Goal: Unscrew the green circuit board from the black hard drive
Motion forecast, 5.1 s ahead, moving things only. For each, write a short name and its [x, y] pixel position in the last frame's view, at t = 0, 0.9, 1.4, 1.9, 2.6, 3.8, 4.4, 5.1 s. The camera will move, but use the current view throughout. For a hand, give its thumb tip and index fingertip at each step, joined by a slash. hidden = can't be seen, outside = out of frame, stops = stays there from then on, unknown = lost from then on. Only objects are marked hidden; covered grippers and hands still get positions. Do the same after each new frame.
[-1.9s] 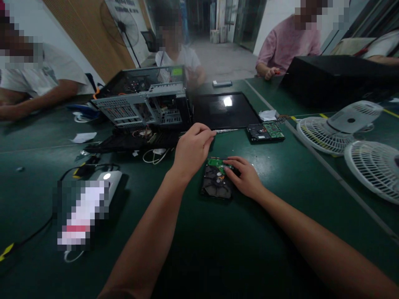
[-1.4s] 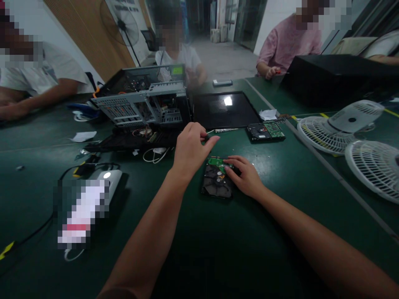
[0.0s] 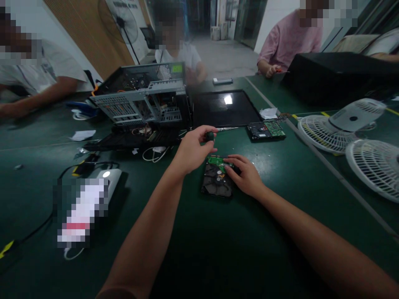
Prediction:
small dark-handled screwdriver: [210, 139] [212, 145] [211, 149] [211, 147] [211, 147] [211, 146] [210, 143] [213, 146]
left hand: [215, 143]/[220, 133] [218, 136]/[220, 139] [220, 138]/[216, 137] [217, 136]/[220, 138] [219, 136]/[219, 140] [217, 135]/[218, 136] [213, 133]/[214, 132] [220, 135]/[221, 135]

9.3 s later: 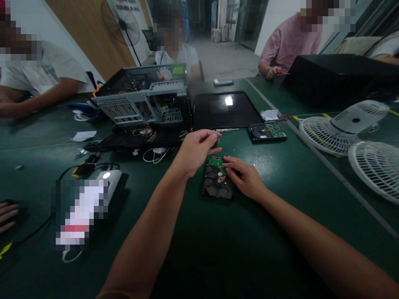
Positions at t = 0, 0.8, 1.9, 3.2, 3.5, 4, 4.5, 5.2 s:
left hand: [220, 135]/[222, 138] [217, 135]/[217, 136] [215, 134]/[219, 135] [221, 134]/[219, 138] [220, 135]/[216, 138] [221, 136]/[221, 134] [223, 138]/[226, 137] [215, 130]/[215, 132]

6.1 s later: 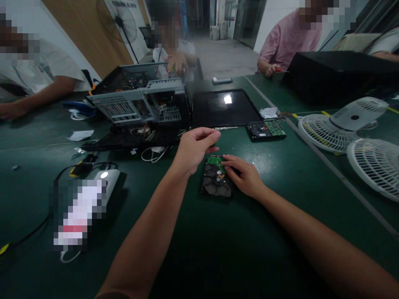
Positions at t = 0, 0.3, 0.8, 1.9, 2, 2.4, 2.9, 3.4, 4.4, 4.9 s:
left hand: [222, 134]/[219, 135] [217, 131]/[214, 132] [214, 131]/[216, 129] [213, 131]/[215, 134] [214, 132]/[217, 135] [217, 133]/[218, 131] [222, 135]/[221, 134] [214, 133]/[216, 132] [224, 133]/[222, 139] [221, 133]/[216, 135]

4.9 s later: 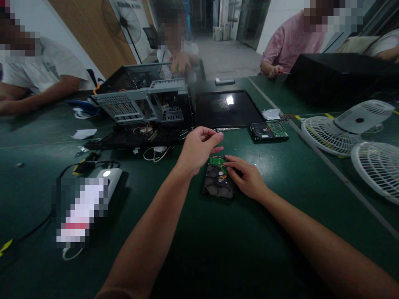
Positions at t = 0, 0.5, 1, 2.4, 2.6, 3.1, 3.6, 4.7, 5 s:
left hand: [224, 133]/[218, 135] [221, 131]/[223, 134] [226, 135]/[226, 136] [219, 133]/[224, 129] [218, 134]/[223, 133] [229, 139]/[227, 140] [224, 134]/[223, 136] [216, 133]/[221, 133] [223, 135]/[226, 132]

